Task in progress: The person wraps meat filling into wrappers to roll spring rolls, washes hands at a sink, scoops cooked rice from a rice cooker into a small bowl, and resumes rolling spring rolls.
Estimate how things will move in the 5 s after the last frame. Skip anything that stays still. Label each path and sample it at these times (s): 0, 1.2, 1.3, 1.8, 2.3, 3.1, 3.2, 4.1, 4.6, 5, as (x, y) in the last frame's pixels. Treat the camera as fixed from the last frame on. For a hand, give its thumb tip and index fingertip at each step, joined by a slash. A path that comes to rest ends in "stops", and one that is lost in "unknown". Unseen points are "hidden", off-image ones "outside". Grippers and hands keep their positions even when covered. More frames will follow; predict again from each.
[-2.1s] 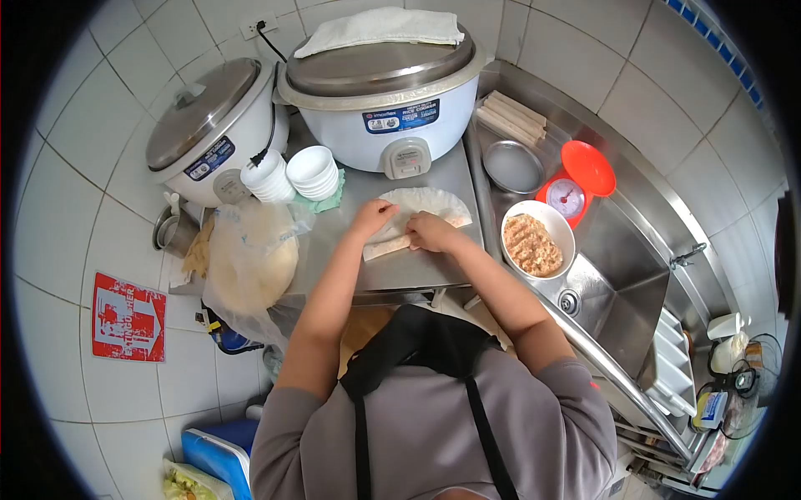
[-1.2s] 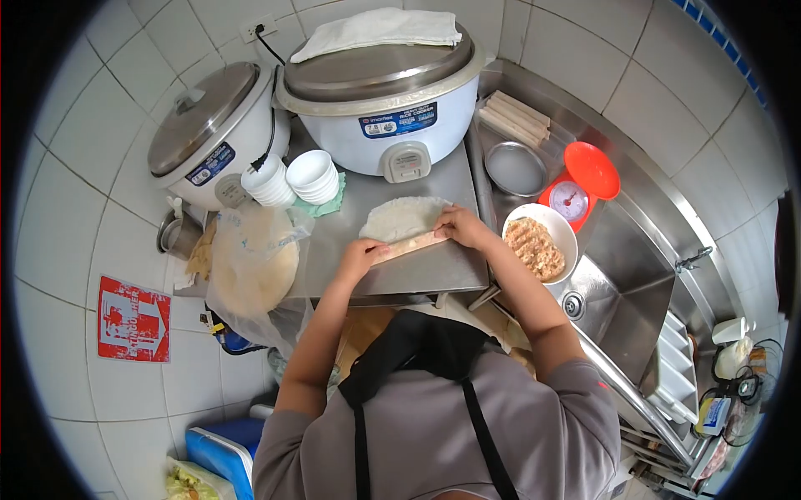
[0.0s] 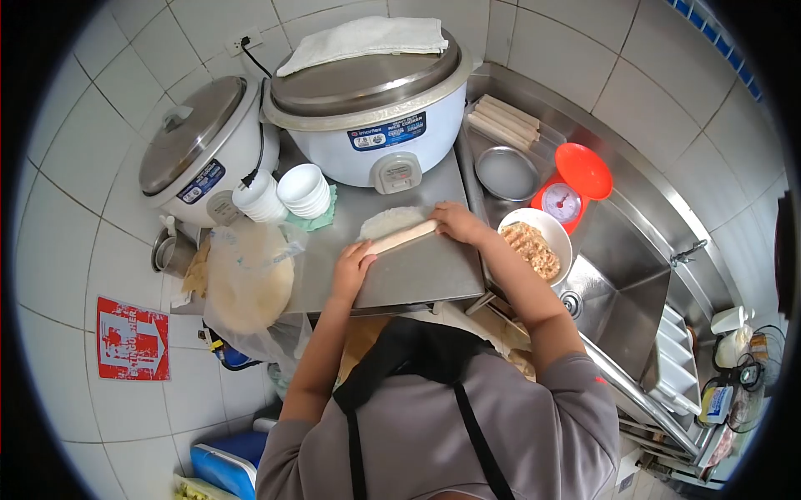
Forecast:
spring roll: (403, 236) (405, 235) (408, 234) (393, 240) (400, 229) (395, 219) (395, 217) (421, 189) (405, 182) (392, 206)
left hand: (375, 257)/(370, 242) (369, 258)/(359, 244) (368, 258)/(359, 244) (366, 258)/(356, 243) (396, 245)/(394, 232) (389, 229)/(389, 217) (388, 228)/(386, 216) (431, 193)/(421, 182) (420, 155)/(414, 156) (432, 198)/(429, 206)
right hand: (439, 231)/(430, 218) (380, 232)/(392, 230) (365, 242)/(377, 237) (391, 224)/(404, 212) (413, 225)/(412, 219) (405, 218)/(406, 214) (406, 219)/(407, 213) (440, 173)/(447, 158) (428, 226)/(438, 195) (418, 236)/(412, 212)

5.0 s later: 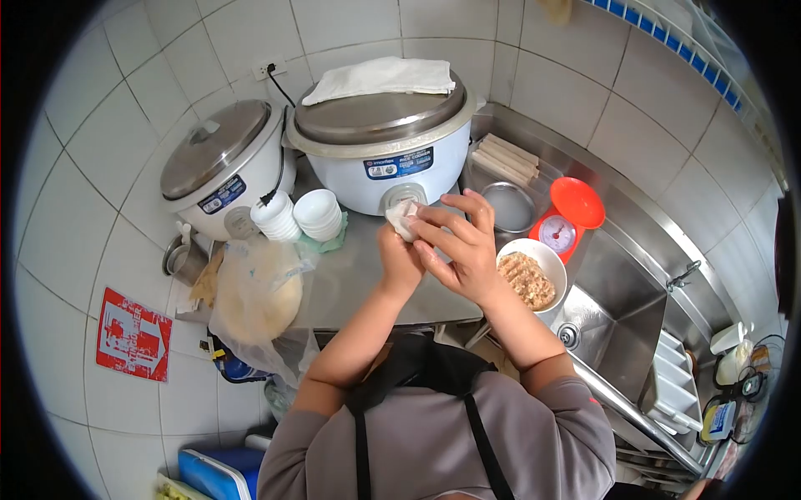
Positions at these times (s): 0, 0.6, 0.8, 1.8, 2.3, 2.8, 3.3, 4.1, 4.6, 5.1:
spring roll: (402, 219) (413, 266) (402, 274) (370, 229) (372, 259) (372, 202) (399, 230) (406, 234) (397, 282) (396, 274)
left hand: (436, 215)/(433, 221) (439, 283)/(432, 269) (427, 281)/(420, 266) (383, 193)/(379, 198) (380, 200)/(370, 208) (278, 181)/(337, 165) (394, 209)/(412, 226) (432, 219)/(427, 219) (433, 260)/(436, 247) (428, 234)/(422, 230)
right hand: (423, 244)/(419, 223) (428, 253)/(400, 246) (429, 264)/(409, 267) (373, 243)/(371, 212) (361, 237)/(364, 209) (432, 218)/(418, 198) (423, 185)/(396, 157) (418, 227)/(413, 213) (429, 249)/(414, 252) (398, 223)/(388, 201)

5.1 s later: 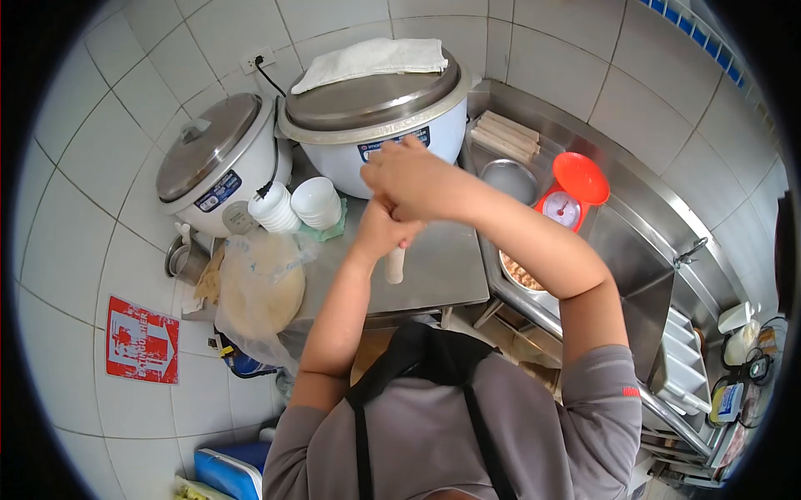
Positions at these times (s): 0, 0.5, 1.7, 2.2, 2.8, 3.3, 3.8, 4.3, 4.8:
spring roll: (396, 260) (385, 236) (421, 258) (419, 261) (414, 243) (452, 237) (508, 126) (501, 130) hidden
left hand: (427, 217)/(420, 213) (324, 202)/(352, 188) (395, 272)/(390, 256) (394, 274)/(391, 255) (394, 251)/(385, 224) (374, 287)/(368, 270) (384, 280)/(368, 269) (387, 278)/(370, 268) (383, 285)/(370, 272)
right hand: (395, 208)/(383, 185) (405, 257)/(405, 240) (402, 275)/(405, 258) (430, 275)/(439, 243) (415, 257)/(411, 235) (444, 235)/(446, 242) (513, 133)/(516, 126) (492, 136)/(494, 127) (511, 110)/(517, 107)

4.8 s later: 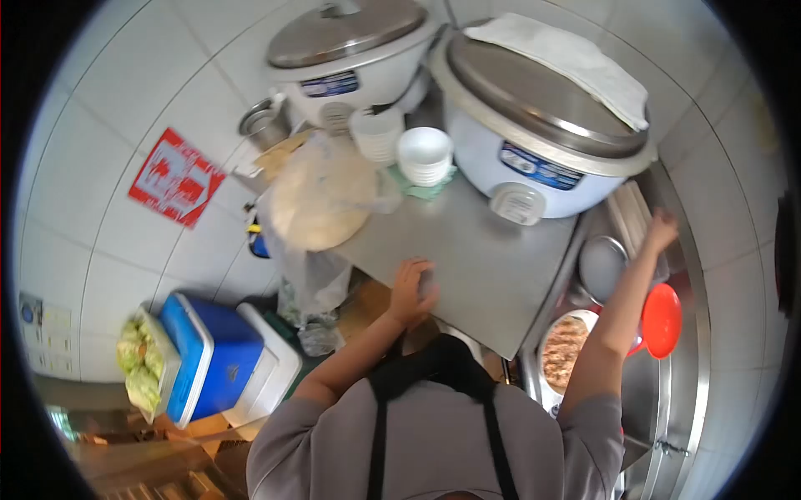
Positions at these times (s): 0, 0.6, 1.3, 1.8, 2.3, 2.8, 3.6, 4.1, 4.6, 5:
torn spring roll wrapper: hidden hidden hidden (318, 196) (371, 199) (459, 270) (481, 285) (484, 287) (466, 279) (484, 299)
left hand: (434, 286)/(431, 266) (332, 189)/(331, 183) (318, 167)/(316, 159) (292, 157)/(301, 159) (362, 112)/(376, 118) (452, 192)/(458, 192) (431, 255)/(440, 246) (437, 260)/(443, 255) (453, 270)/(458, 253) (475, 295)/(472, 280)
right hand: (658, 207)/(665, 209) (360, 239)/(354, 235) (344, 172)/(345, 158) (340, 201)/(350, 156) (392, 250)/(420, 187) (518, 276)/(508, 278) (538, 297)/(541, 289) (540, 292)/(540, 290) (480, 281)/(499, 261) (498, 288)/(512, 275)

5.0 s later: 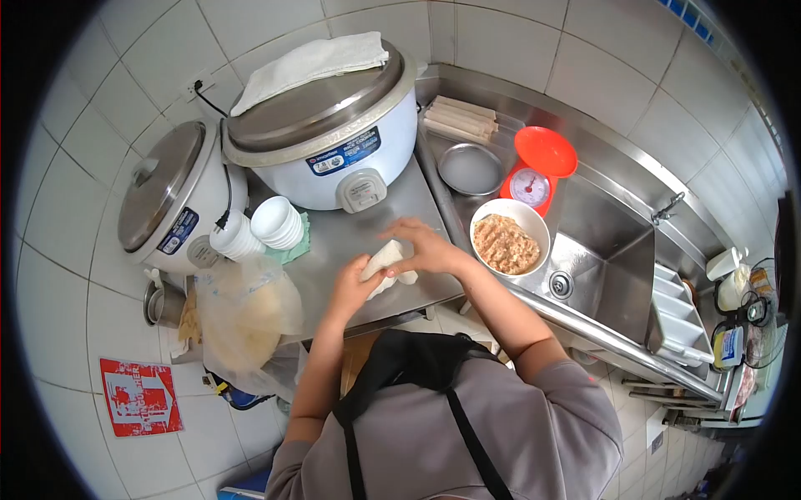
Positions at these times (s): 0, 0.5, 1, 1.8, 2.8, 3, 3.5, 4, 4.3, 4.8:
torn spring roll wrapper: (387, 266) (396, 260) (435, 256) hidden (438, 141) stops
round spring roll wrapper: hidden hidden hidden hidden (287, 291) (344, 257) (375, 267) (381, 258) (387, 266) (387, 266)
left hand: (384, 272)/(373, 266) (381, 260)/(377, 255) (427, 246)/(430, 239) (310, 362)/(308, 355) (267, 294)/(263, 297) (275, 262)/(282, 253) (301, 252)/(311, 253) (349, 279)/(342, 271) (362, 302)/(355, 294) (356, 297)/(346, 281)
right hand: (391, 252)/(389, 234) (409, 245)/(400, 237) (458, 224)/(445, 222) (431, 139)/(434, 140) (378, 218)/(371, 222) (383, 209)/(361, 231) (416, 219)/(412, 227) (428, 257)/(430, 247) (412, 239)/(412, 224) (407, 230)/(402, 220)

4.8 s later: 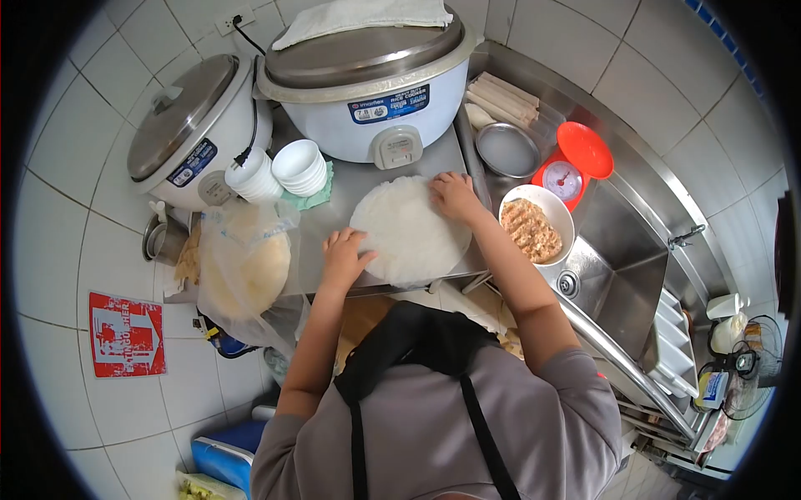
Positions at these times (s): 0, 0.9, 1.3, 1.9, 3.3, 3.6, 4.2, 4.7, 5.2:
left hand: (373, 256)/(366, 238) (429, 273)/(428, 260) (370, 245)/(364, 232) (361, 248)/(353, 224) (372, 251)/(365, 238) (371, 251)/(366, 238) (373, 251)/(368, 240) (375, 252)/(368, 240) (396, 243)/(386, 231)
right hand: (436, 197)/(433, 185) (398, 209)/(392, 207) (459, 197)/(459, 192) (458, 218)/(454, 207) (583, 160)/(580, 151) (583, 149)/(590, 143) (509, 245)/(514, 241) (506, 246)/(508, 239) (602, 145)/(598, 142)

